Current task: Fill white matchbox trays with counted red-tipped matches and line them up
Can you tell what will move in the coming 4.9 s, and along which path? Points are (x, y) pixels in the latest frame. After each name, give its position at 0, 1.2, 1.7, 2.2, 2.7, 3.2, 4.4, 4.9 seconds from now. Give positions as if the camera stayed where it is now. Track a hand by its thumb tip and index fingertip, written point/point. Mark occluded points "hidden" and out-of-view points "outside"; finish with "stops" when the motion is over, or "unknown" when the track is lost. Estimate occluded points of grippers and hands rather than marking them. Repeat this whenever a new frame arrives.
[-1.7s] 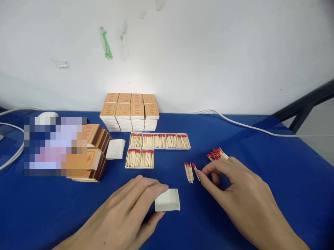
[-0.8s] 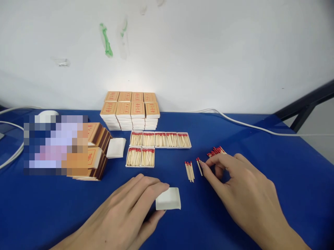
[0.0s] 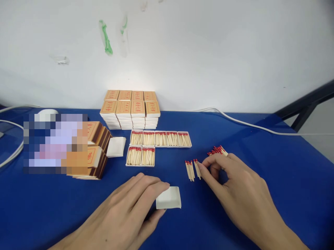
red-tipped match: hidden hidden hidden (213, 159) (207, 166) (198, 167) hidden hidden
right hand: (200, 163)/(205, 171) (199, 164)/(201, 172) (216, 158)/(218, 163) (218, 158)/(221, 165) (216, 161)/(219, 170) (203, 165)/(208, 174) (217, 156)/(219, 160) (217, 156)/(220, 160)

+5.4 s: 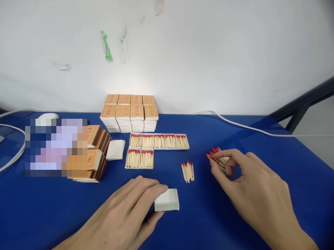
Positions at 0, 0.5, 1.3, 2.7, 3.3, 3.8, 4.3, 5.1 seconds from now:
right hand: (212, 156)/(216, 161) (217, 158)/(220, 166) (214, 160)/(215, 165) (212, 162)/(217, 167) (206, 163)/(211, 169) (207, 159)/(213, 166) (209, 160)/(216, 167) (211, 159)/(214, 164)

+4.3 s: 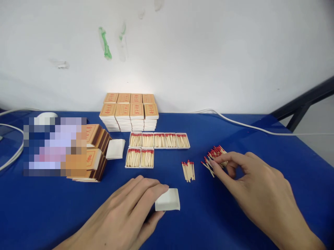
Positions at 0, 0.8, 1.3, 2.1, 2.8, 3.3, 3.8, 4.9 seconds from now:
small bunch of red-tipped matches: (209, 165) (210, 166) (210, 166) (207, 168) (204, 169) (201, 166) (199, 165) (200, 170)
right hand: (211, 159)/(218, 166) (213, 158)/(216, 163) (214, 160)/(217, 164) (208, 165)/(213, 168) (203, 167)/(210, 170) (202, 165)/(214, 174) (201, 164)/(212, 174) (204, 164)/(209, 176)

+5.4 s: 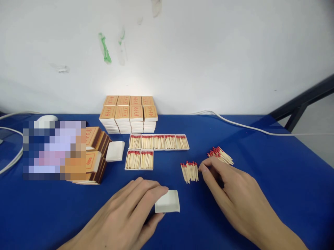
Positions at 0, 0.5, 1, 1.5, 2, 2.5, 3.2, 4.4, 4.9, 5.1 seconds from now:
red-tipped match: hidden hidden hidden (206, 162) (208, 182) (208, 182) (208, 176) (203, 169) (199, 170) (199, 170)
right hand: (204, 166)/(204, 176) (208, 163)/(210, 168) (221, 159)/(220, 164) (211, 161)/(215, 168) (212, 160)/(217, 167) (208, 165)/(215, 172) (211, 178)/(211, 177) (202, 165)/(210, 177) (200, 159)/(207, 171) (208, 157)/(213, 167)

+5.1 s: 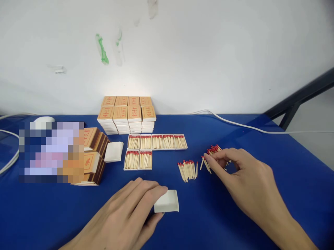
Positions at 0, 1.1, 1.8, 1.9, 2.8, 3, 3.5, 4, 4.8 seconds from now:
small bunch of red-tipped matches: hidden (206, 164) (203, 163) (202, 162) (202, 160) (202, 160) (200, 157) (200, 156) (202, 161)
left hand: (158, 207)/(167, 191) (158, 207)/(166, 190) (171, 212)/(171, 182) (164, 209)/(169, 184) (156, 209)/(168, 190) (155, 209)/(167, 190) (155, 208)/(167, 191) (157, 207)/(168, 190) (159, 207)/(168, 189)
right hand: (205, 155)/(211, 165) (208, 156)/(212, 162) (203, 159)/(211, 166) (203, 158)/(211, 166) (203, 159)/(209, 162) (205, 159)/(208, 160) (205, 157)/(201, 157) (199, 155)/(203, 162) (202, 145)/(208, 157)

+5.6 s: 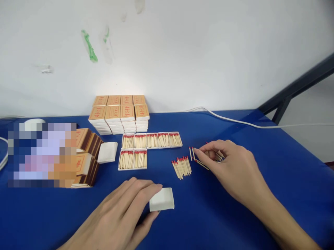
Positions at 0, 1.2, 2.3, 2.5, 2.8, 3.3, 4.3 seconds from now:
small bunch of red-tipped matches: (196, 157) (199, 159) (192, 154) (191, 154) (191, 163) (192, 163) (188, 164)
right hand: (195, 148)/(201, 156) (202, 159)/(207, 165) (189, 149)/(198, 156) (189, 153)/(196, 159) (190, 159)/(196, 165) (191, 157)/(197, 165) (189, 156)/(195, 166)

